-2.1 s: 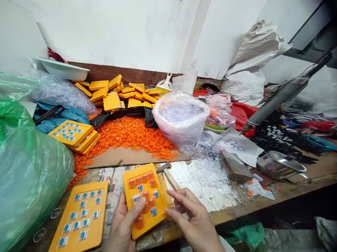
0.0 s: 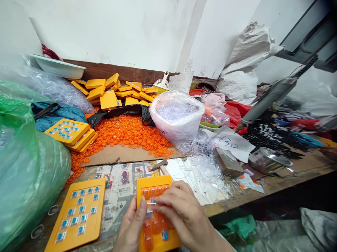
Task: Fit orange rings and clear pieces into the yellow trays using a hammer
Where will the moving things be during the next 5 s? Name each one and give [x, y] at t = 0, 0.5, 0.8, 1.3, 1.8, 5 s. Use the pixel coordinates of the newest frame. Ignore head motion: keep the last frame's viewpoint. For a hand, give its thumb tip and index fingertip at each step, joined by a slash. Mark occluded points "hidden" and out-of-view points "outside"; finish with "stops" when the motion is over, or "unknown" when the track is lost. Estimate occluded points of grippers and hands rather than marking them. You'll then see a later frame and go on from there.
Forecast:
yellow plastic tray: [157, 213] [155, 214] [149, 202] [145, 194] [144, 191] hidden
yellow plastic tray: [77, 214] [77, 214] [77, 214] [77, 214] [77, 214] [67, 223]
clear plastic piece: hidden hidden hidden [163, 194] [150, 208] hidden
left hand: [144, 196]/[147, 185] [149, 201]/[146, 194] [144, 188]/[143, 182] [143, 195]/[138, 180] [151, 209]/[142, 186] outside/[60, 247]
right hand: [163, 206]/[156, 206] [157, 204]/[169, 188] [176, 173]/[175, 166] [168, 193]/[164, 186] [154, 207]/[157, 206] [120, 216]/[120, 204]

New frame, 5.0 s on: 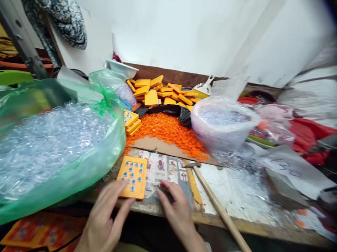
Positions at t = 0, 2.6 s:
yellow plastic tray: [132, 177] [178, 185]
wooden-handled hammer: [216, 203] [206, 192]
left hand: [123, 209]/[122, 192] [172, 168]/[172, 155]
right hand: [161, 191]/[159, 183] [206, 202]/[206, 189]

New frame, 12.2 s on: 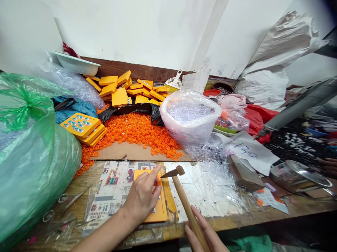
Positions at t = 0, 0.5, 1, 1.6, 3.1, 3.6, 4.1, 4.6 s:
wooden-handled hammer: hidden hidden [190, 205] [168, 190] hidden [184, 191] stops
left hand: [156, 184]/[161, 164] [155, 185]/[159, 162] [155, 184]/[158, 161] [152, 185]/[152, 164] [151, 185]/[147, 160] [144, 150]/[147, 148] [153, 150]/[151, 148] [157, 152]/[155, 151]

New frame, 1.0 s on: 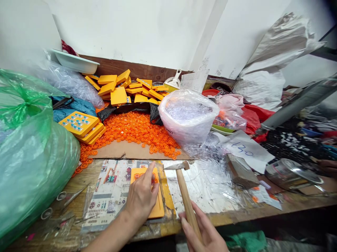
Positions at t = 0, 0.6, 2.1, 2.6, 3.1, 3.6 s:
wooden-handled hammer: [186, 201] [166, 187] hidden [182, 188] stops
left hand: [153, 181]/[156, 159] [150, 182]/[150, 162] [149, 183]/[145, 158] [142, 148]/[145, 146] [151, 149]/[150, 147] [155, 150]/[153, 150]
right hand: [185, 215]/[187, 201] [156, 188]/[159, 178] unknown

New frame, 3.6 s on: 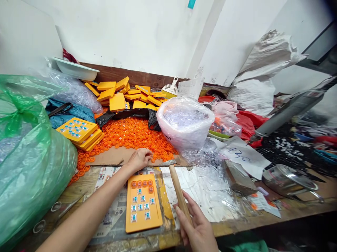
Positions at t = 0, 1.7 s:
wooden-handled hammer: [180, 195] [186, 203]
left hand: [154, 157]/[152, 156] [139, 170]/[142, 163]
right hand: [177, 205]/[181, 192] [187, 220]/[188, 203]

